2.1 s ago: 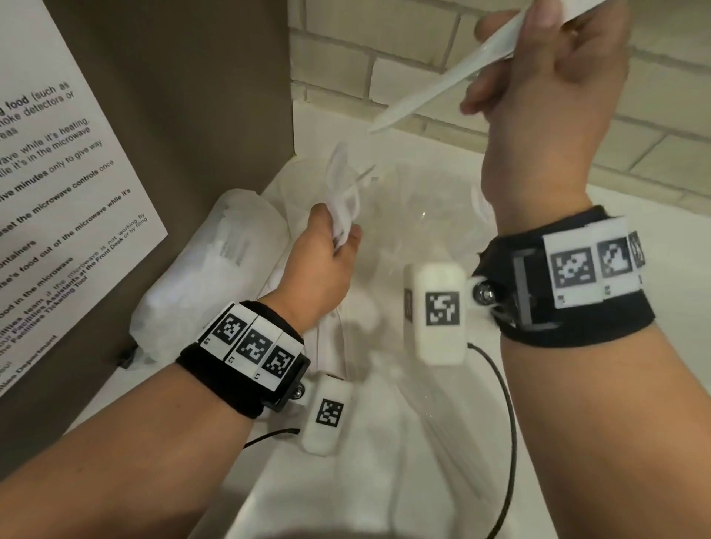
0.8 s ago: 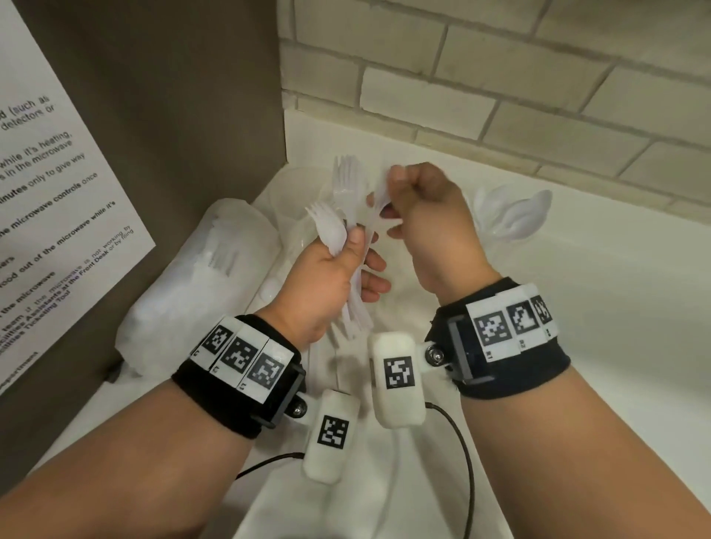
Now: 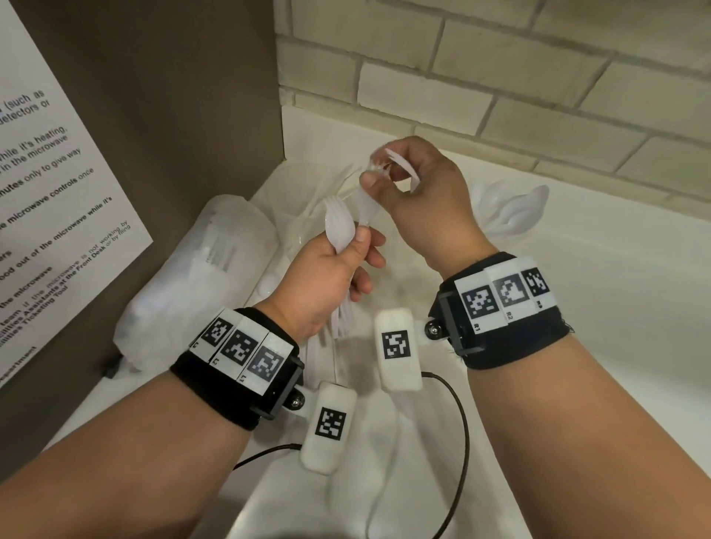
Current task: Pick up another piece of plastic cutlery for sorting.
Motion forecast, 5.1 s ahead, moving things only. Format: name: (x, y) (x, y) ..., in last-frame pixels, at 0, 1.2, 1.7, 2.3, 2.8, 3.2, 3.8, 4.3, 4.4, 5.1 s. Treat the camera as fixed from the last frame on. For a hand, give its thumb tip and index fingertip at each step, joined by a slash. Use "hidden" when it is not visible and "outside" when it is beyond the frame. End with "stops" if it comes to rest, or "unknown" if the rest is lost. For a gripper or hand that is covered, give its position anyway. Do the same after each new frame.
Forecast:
small bunch of white plastic cutlery: (343, 242) (353, 234) (360, 231) (368, 232) (364, 208) (347, 201) (349, 206) (366, 209) (369, 210) (548, 167)
stack of white plastic forks: (400, 167) (402, 205) (387, 198) (406, 183) (497, 90) (452, 115) (427, 165) (404, 203) stops
left hand: (362, 223)/(383, 242) (373, 213)/(375, 232) (369, 239)/(355, 224) (383, 230)/(372, 231) (363, 220)/(373, 225) (348, 215)/(360, 218) (351, 220)/(361, 222) (368, 222)/(370, 239) (373, 221)/(376, 235) (335, 295)/(329, 268)
right hand: (370, 166)/(376, 157) (379, 202)/(381, 201) (346, 214)/(374, 203) (385, 174)/(383, 174) (513, 72)/(520, 52) (448, 117)/(442, 55) (403, 143)/(422, 132) (428, 143)/(432, 130) (418, 145)/(419, 139) (601, 134)/(574, 114)

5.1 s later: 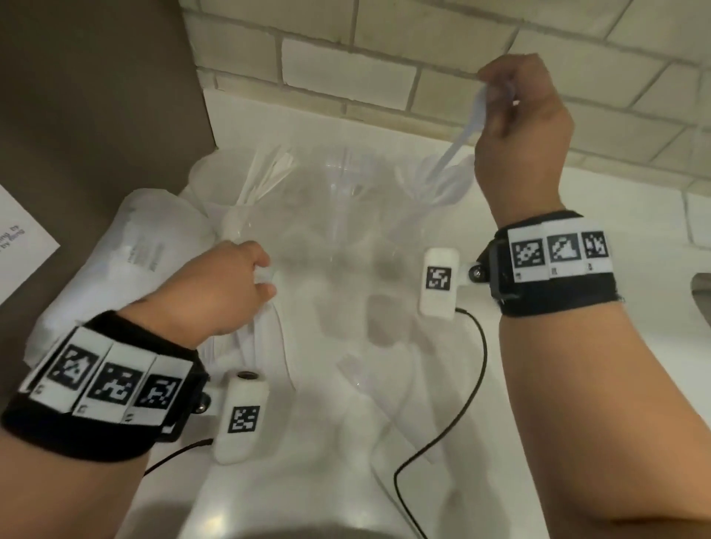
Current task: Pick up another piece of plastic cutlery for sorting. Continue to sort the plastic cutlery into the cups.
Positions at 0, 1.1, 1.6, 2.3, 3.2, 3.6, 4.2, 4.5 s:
single white plastic fork: (380, 400) (365, 335) (311, 333) hidden hidden hidden hidden hidden
bunch of mixed white plastic cutlery: (258, 333) (258, 333) (273, 335) (276, 313) (285, 273) (278, 148) (269, 170) (225, 194)
left hand: (275, 282)/(268, 256) (223, 362)/(226, 293) (264, 349)/(254, 291) (250, 329)/(247, 268) (229, 282)/(227, 241) (257, 234)/(296, 251) (246, 224)/(281, 234) (255, 166)/(220, 109)
right hand: (506, 97)/(481, 78) (366, 358)/(378, 367) (291, 304)/(313, 310) (295, 348)/(300, 292) (296, 293)/(305, 284) (267, 174)/(257, 185) (245, 188)/(245, 191) (228, 241)/(241, 253)

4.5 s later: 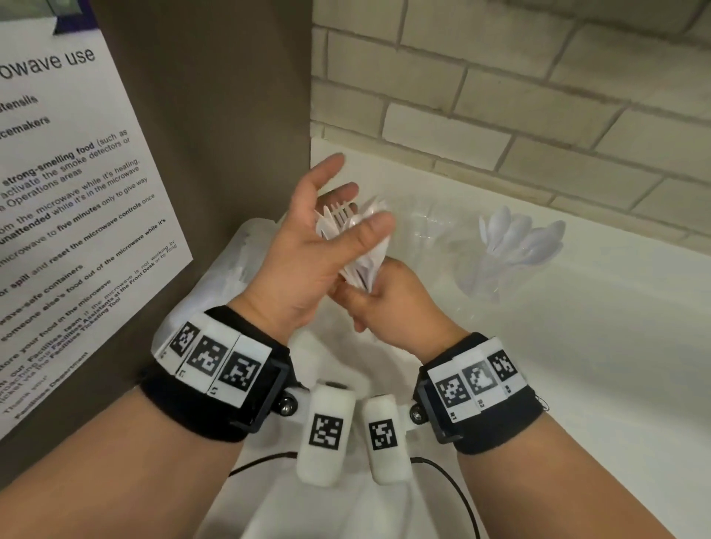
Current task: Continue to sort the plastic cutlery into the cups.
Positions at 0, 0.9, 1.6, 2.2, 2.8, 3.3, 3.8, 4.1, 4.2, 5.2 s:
bunch of mixed white plastic cutlery: (358, 244) (366, 241) (328, 257) (316, 256) (277, 261) (328, 264) (363, 278) (359, 296) (360, 295) (364, 301)
few white plastic knives: hidden hidden (339, 218) (366, 226) (349, 216) stops
left hand: (382, 223)/(351, 169) (396, 273)/(401, 259) (358, 255)/(362, 280) (331, 236)/(351, 262) (291, 242)/(307, 265) (352, 261)/(362, 279) (389, 281)/(387, 284) (365, 271)/(402, 296) (362, 269)/(403, 298) (374, 296)/(391, 293)
right hand: (331, 277)/(340, 289) (335, 308)/(333, 307) (335, 218)/(338, 204) (388, 168)/(381, 180) (360, 166)/(362, 165) (330, 222)/(340, 190) (358, 247)/(367, 238) (365, 264)/(357, 238) (369, 275)/(360, 244) (520, 138)/(500, 120)

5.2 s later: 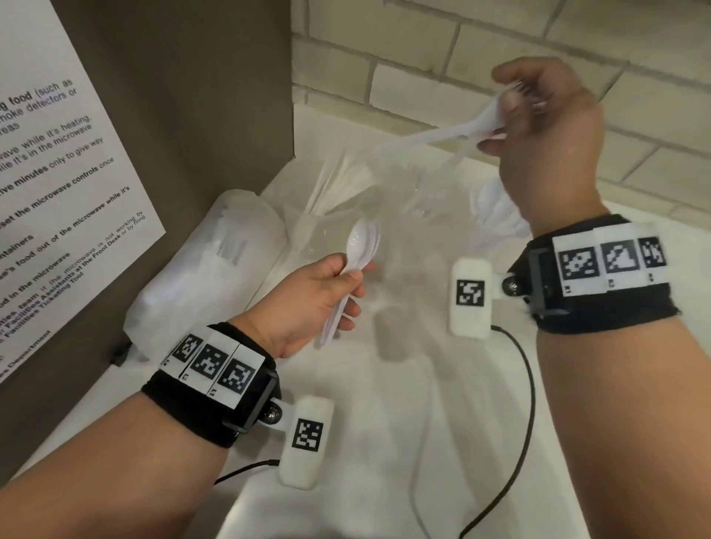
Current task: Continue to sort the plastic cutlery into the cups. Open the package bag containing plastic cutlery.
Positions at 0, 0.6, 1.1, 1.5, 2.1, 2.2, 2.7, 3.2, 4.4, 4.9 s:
translucent zip bag of cutlery: (206, 272) (206, 272) (206, 272) (206, 272) (206, 272) (206, 272) (206, 272) (206, 272) (317, 333) (383, 289)
bunch of mixed white plastic cutlery: (349, 276) (345, 268) (347, 269) (347, 269) (351, 270) (348, 269) (353, 270) (414, 263) hidden hidden
few white plastic forks: (467, 128) (443, 155) (445, 155) (414, 201) stops
left hand: (359, 270)/(377, 267) (344, 259)/(370, 258) (347, 261)/(373, 263) (348, 260)/(373, 263) (353, 263)/(377, 267) (350, 261)/(373, 264) (355, 261)/(379, 266) (415, 277)/(407, 297) (352, 348)/(336, 279) (389, 303)/(352, 234)
right hand: (513, 98)/(493, 77) (477, 138)/(451, 92) (465, 137)/(456, 106) (442, 173)/(428, 133) (376, 201)/(383, 196) (388, 177)/(391, 182) (431, 173)/(438, 175) (430, 250)/(412, 233) (439, 229)/(433, 229) (383, 278)/(393, 243)

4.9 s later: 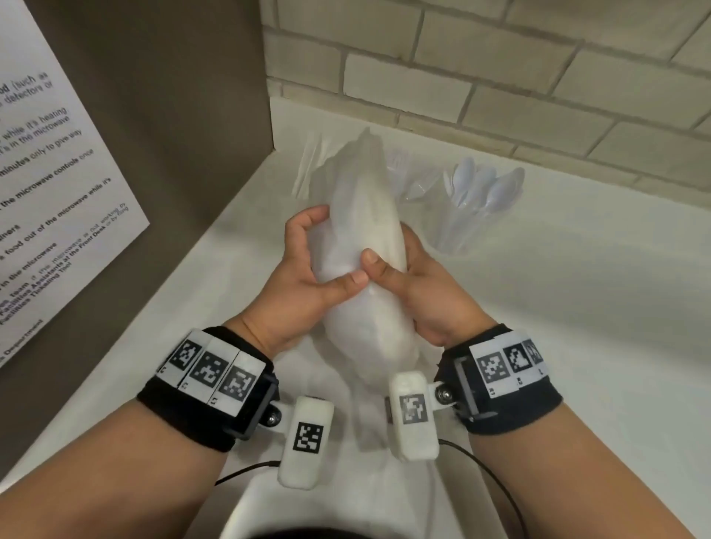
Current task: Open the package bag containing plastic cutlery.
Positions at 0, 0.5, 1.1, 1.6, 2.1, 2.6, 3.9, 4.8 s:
translucent zip bag of cutlery: (361, 261) (331, 312) (334, 302) (326, 305) (359, 302) (374, 296) (353, 295) (350, 309)
left hand: (368, 274)/(331, 214) (297, 262)/(296, 252) (318, 239)/(319, 220) (414, 278)/(412, 281) (306, 227)/(317, 221) (330, 237)/(327, 246) (313, 256)/(322, 262) (325, 333)/(313, 251)
right hand: (362, 252)/(371, 221) (358, 301)/(361, 267) (430, 295)/(416, 273) (432, 293)/(445, 261) (369, 282)/(375, 284) (342, 278)/(370, 289) (389, 268)/(376, 239) (396, 326)/(376, 261)

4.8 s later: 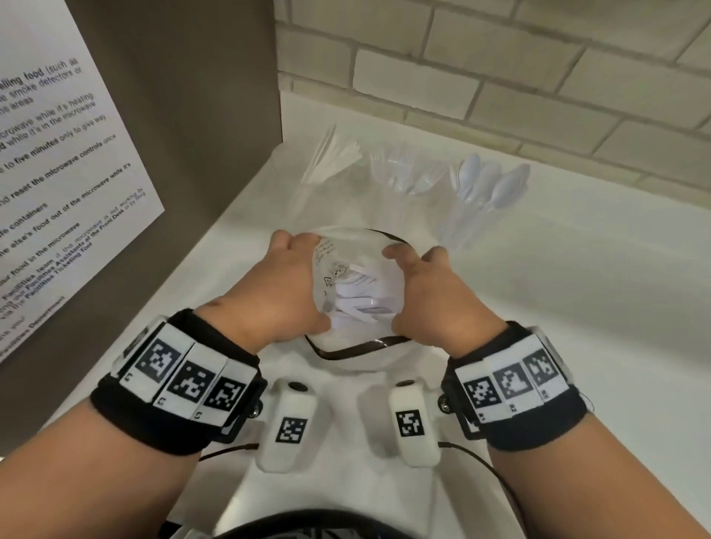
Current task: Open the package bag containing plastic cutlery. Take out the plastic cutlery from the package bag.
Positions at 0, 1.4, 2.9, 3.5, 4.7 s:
translucent zip bag of cutlery: (358, 295) (356, 311) (343, 313) (347, 308) (343, 304)
left hand: (332, 319)/(321, 240) (344, 272)/(375, 266) (326, 342)/(333, 251) (314, 317)/(333, 254) (292, 324)/(319, 248)
right hand: (401, 315)/(383, 251) (384, 285)/(387, 292) (373, 321)/(355, 303) (386, 313)/(377, 294) (335, 329)/(344, 295)

